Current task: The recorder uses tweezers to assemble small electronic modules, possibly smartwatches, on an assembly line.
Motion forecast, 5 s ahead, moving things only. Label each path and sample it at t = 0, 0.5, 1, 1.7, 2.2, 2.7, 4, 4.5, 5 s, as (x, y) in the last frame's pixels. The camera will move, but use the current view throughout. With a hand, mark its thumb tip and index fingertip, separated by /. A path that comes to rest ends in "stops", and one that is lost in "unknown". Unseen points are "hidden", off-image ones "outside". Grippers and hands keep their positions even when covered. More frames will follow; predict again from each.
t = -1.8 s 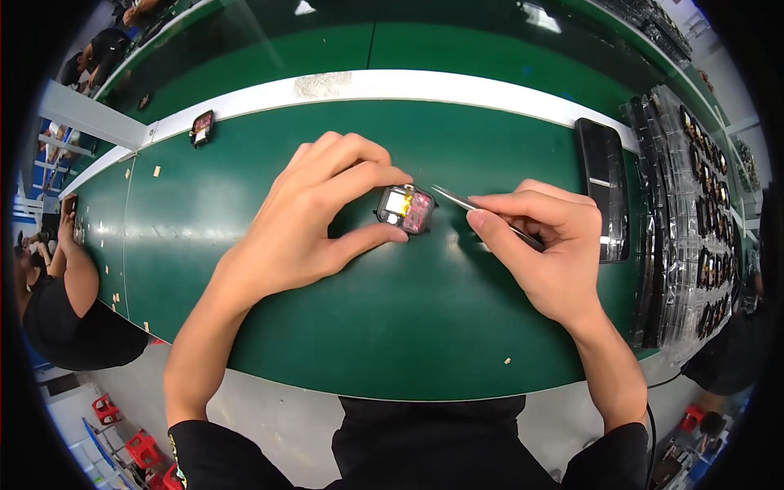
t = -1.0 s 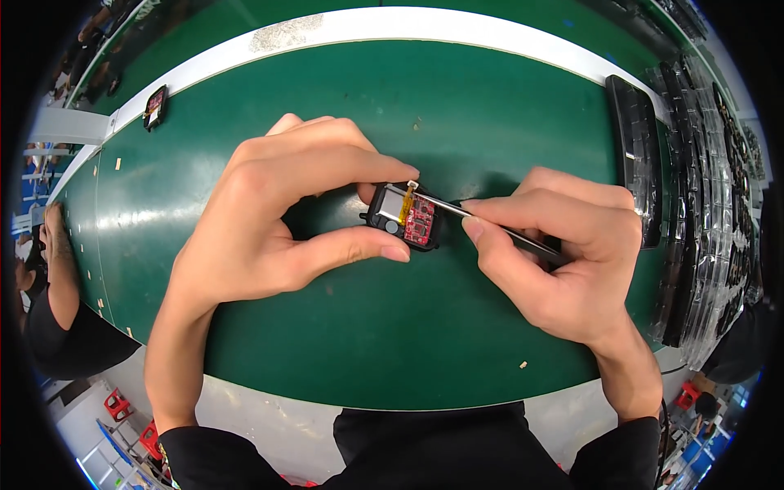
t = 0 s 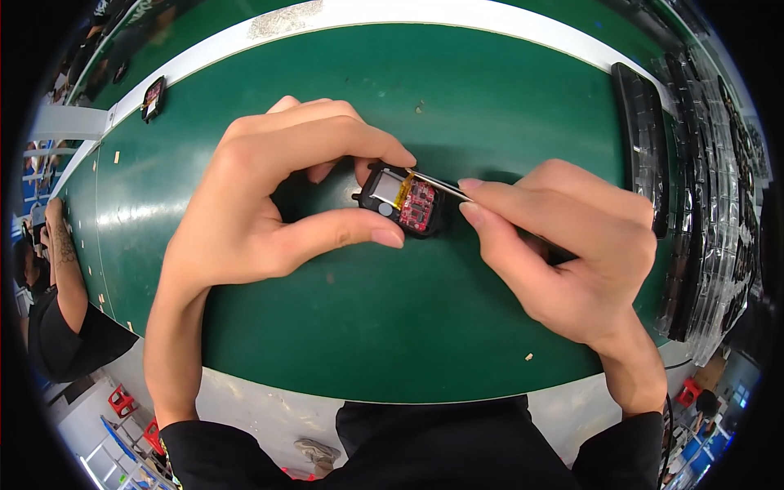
metal tweezers: (478, 202) (484, 216) (485, 215) (485, 219) (480, 176) (486, 114) (531, 110) hidden hidden
open black smartwatch module: (402, 200) (396, 212) (398, 213) (394, 211) (363, 207) (311, 131) (727, 334) stops
left hand: (382, 264)/(389, 164) (380, 274)/(388, 174) (386, 271)/(387, 179) (380, 265)/(387, 181) (347, 241)/(344, 181) (312, 170)/(300, 107) unknown
right hand: (487, 211)/(476, 186) (488, 223)/(474, 204) (487, 223)/(474, 204) (478, 219)/(465, 204) (468, 175)/(465, 160) (486, 113)/(481, 102) (537, 129)/(515, 126) (532, 346)/(521, 351) (525, 323)/(516, 326)

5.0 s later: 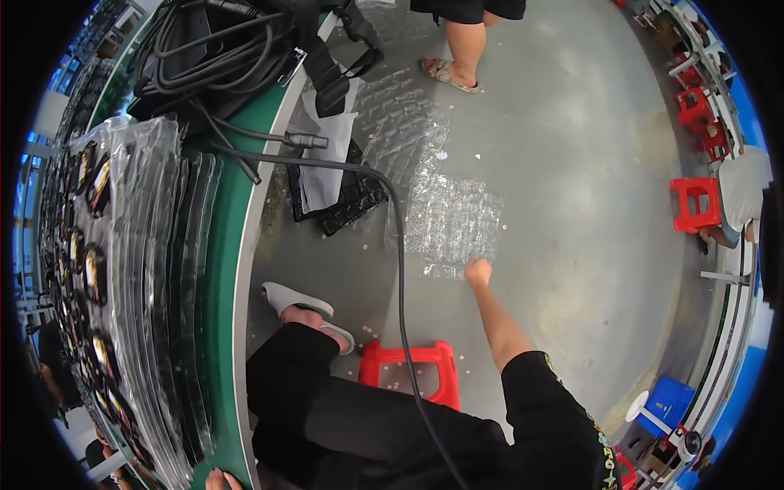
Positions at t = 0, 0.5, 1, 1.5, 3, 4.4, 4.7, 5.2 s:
metal tweezers: hidden hidden hidden hidden hidden (104, 385) (132, 419) (182, 465)
open black smartwatch module: hidden hidden hidden hidden hidden (140, 489) (140, 489) (135, 445)
clear plastic tray: (453, 227) (465, 224) (447, 234) (450, 231) (499, 228) (68, 308) (84, 341) (84, 341)
clear plastic tray: hidden hidden hidden (388, 255) outside stops
left hand: (257, 489)/(229, 471) outside/(233, 478) outside/(229, 483) outside/(230, 486) (260, 482)/(235, 455) (283, 473)/(248, 461) outside (139, 433)/(130, 429)
right hand: (468, 256)/(471, 263) (464, 262)/(478, 267) (463, 253)/(488, 249) (460, 252)/(485, 248) (529, 253)/(531, 250) (110, 399)/(110, 380) unknown

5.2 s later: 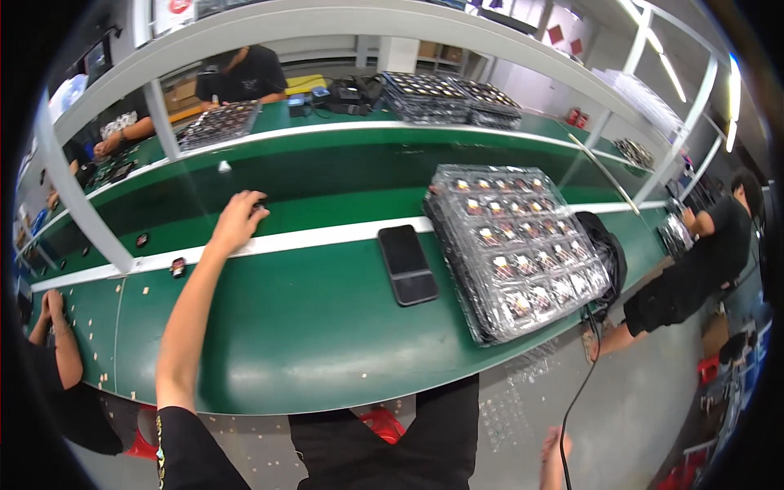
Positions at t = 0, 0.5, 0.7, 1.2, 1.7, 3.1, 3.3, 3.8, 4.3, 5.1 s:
metal tweezers: (447, 322) (414, 365) (401, 382) (390, 340) (393, 334) (385, 340) (386, 342) (381, 345) (371, 346) (362, 343)
open black smartwatch module: (257, 206) (336, 340) (335, 335) (335, 335) (335, 335) (336, 336) (337, 343) (340, 344) (338, 342) (334, 341)
left hand: (264, 212)/(263, 198) (333, 358)/(350, 326) (337, 357)/(343, 307) (393, 226)/(400, 215) (428, 191)/(440, 180) (329, 364)/(333, 324) (330, 364)/(336, 332) (329, 369)/(340, 333) (330, 372)/(334, 332) (326, 371)/(330, 333)
right hand: (563, 425)/(550, 434) (465, 417)/(459, 425) (403, 389)/(397, 383) (385, 344)/(384, 339) (389, 338)/(387, 332) (382, 346)/(381, 333) (380, 344)/(377, 333) (378, 347)/(375, 340) (367, 348)/(364, 340) (368, 348)/(361, 335)

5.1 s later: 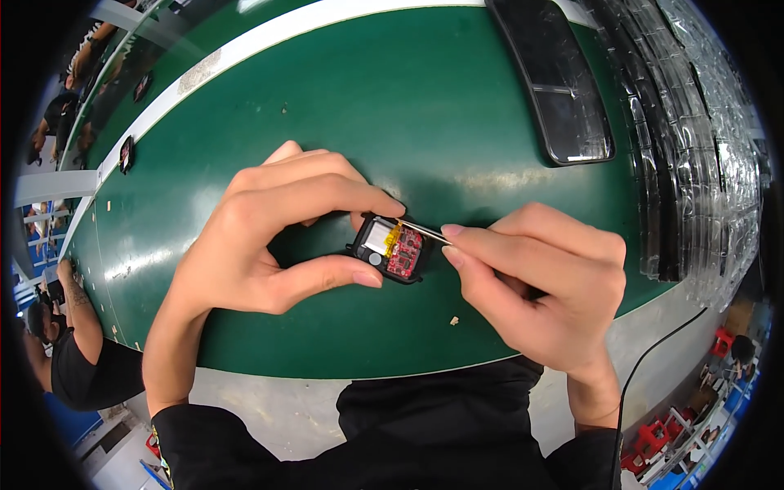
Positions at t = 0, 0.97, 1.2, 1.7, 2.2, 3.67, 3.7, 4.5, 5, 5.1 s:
metal tweezers: (456, 244) (474, 259) (472, 261) (421, 242) (485, 224) (479, 215) (470, 215) (488, 201) (524, 205) (518, 208)
open black smartwatch module: (390, 247) (388, 255) (387, 257) (385, 250) (360, 235) hidden hidden (739, 116) stops
open black smartwatch module: (142, 86) (142, 86) (142, 86) (142, 86) (142, 86) hidden hidden (379, 164) (437, 185) (428, 183)
left hand: (372, 302)/(382, 212) (374, 296)/(381, 224) (371, 294)/(377, 224) (362, 285)/(379, 218) (351, 263)/(350, 210) (214, 42)/(219, 20) (202, 50)/(207, 26) (381, 196)/(392, 121) (435, 237)/(470, 129) (427, 220)/(436, 120)
right hand: (467, 251)/(457, 229) (464, 257)/(456, 243) (465, 262)/(463, 251) (451, 265)/(446, 252) (478, 221)/(481, 191) (470, 212)/(467, 204) (455, 213)/(452, 208) (467, 203)/(470, 189) (518, 205)/(520, 182) (506, 206)/(509, 182)

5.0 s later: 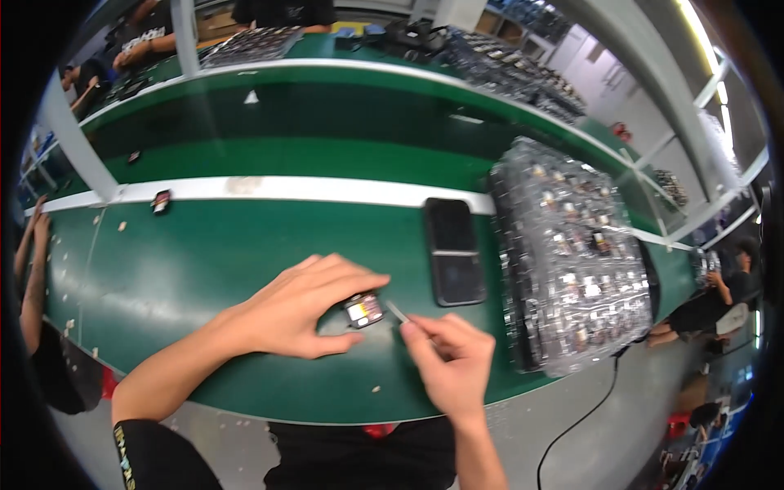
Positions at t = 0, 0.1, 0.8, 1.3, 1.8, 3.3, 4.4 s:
metal tweezers: (413, 327) (408, 328) (407, 348) (406, 346) (393, 337) (403, 351) (394, 349)
open black smartwatch module: (363, 310) (358, 309) (358, 337) (358, 337) (359, 332) (353, 341) (351, 339)
left hand: (357, 341)/(384, 282) (354, 330)/(367, 275) (342, 360)/(365, 317) (343, 362)/(359, 318) (347, 360)/(355, 313) (338, 368)/(350, 324) (340, 363)/(350, 325)
right hand: (409, 327)/(411, 314) (401, 327)/(404, 314) (404, 349)/(399, 336) (401, 349)/(394, 335) (399, 347)/(395, 326) (399, 352)/(394, 337) (398, 354)/(389, 338)

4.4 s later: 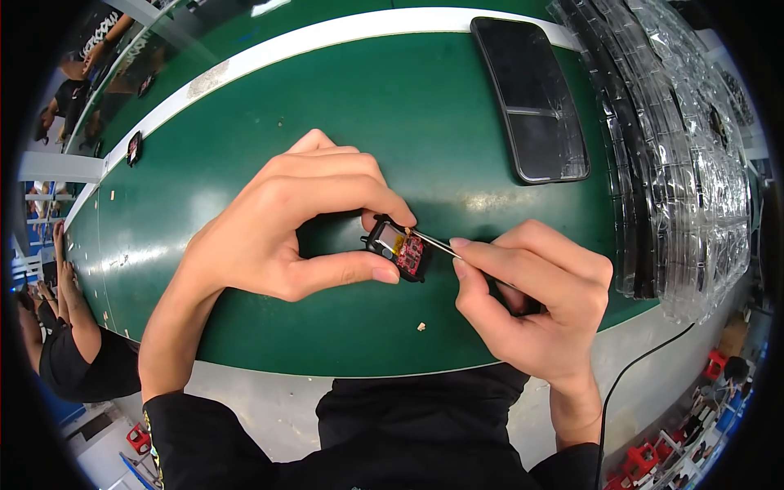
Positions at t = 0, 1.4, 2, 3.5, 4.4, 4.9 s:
metal tweezers: (466, 258) (483, 235) (473, 217) (493, 229) (460, 268) (459, 270)
open black smartwatch module: (397, 247) (385, 234) (699, 104) (705, 116) (705, 116) hidden
open black smartwatch module: (146, 85) (146, 85) (146, 85) (356, 259) (369, 269) (370, 263)
left hand: (383, 287)/(395, 223) (377, 262)/(386, 214) (691, 123)/(691, 84) (381, 273)/(393, 210) (369, 302)/(392, 235) (363, 305)/(385, 230)
right hand: (472, 264)/(458, 243) (471, 233)/(473, 208) (466, 220)/(463, 194) (482, 228)/(484, 203) (455, 262)/(444, 248) (450, 266)/(441, 251)

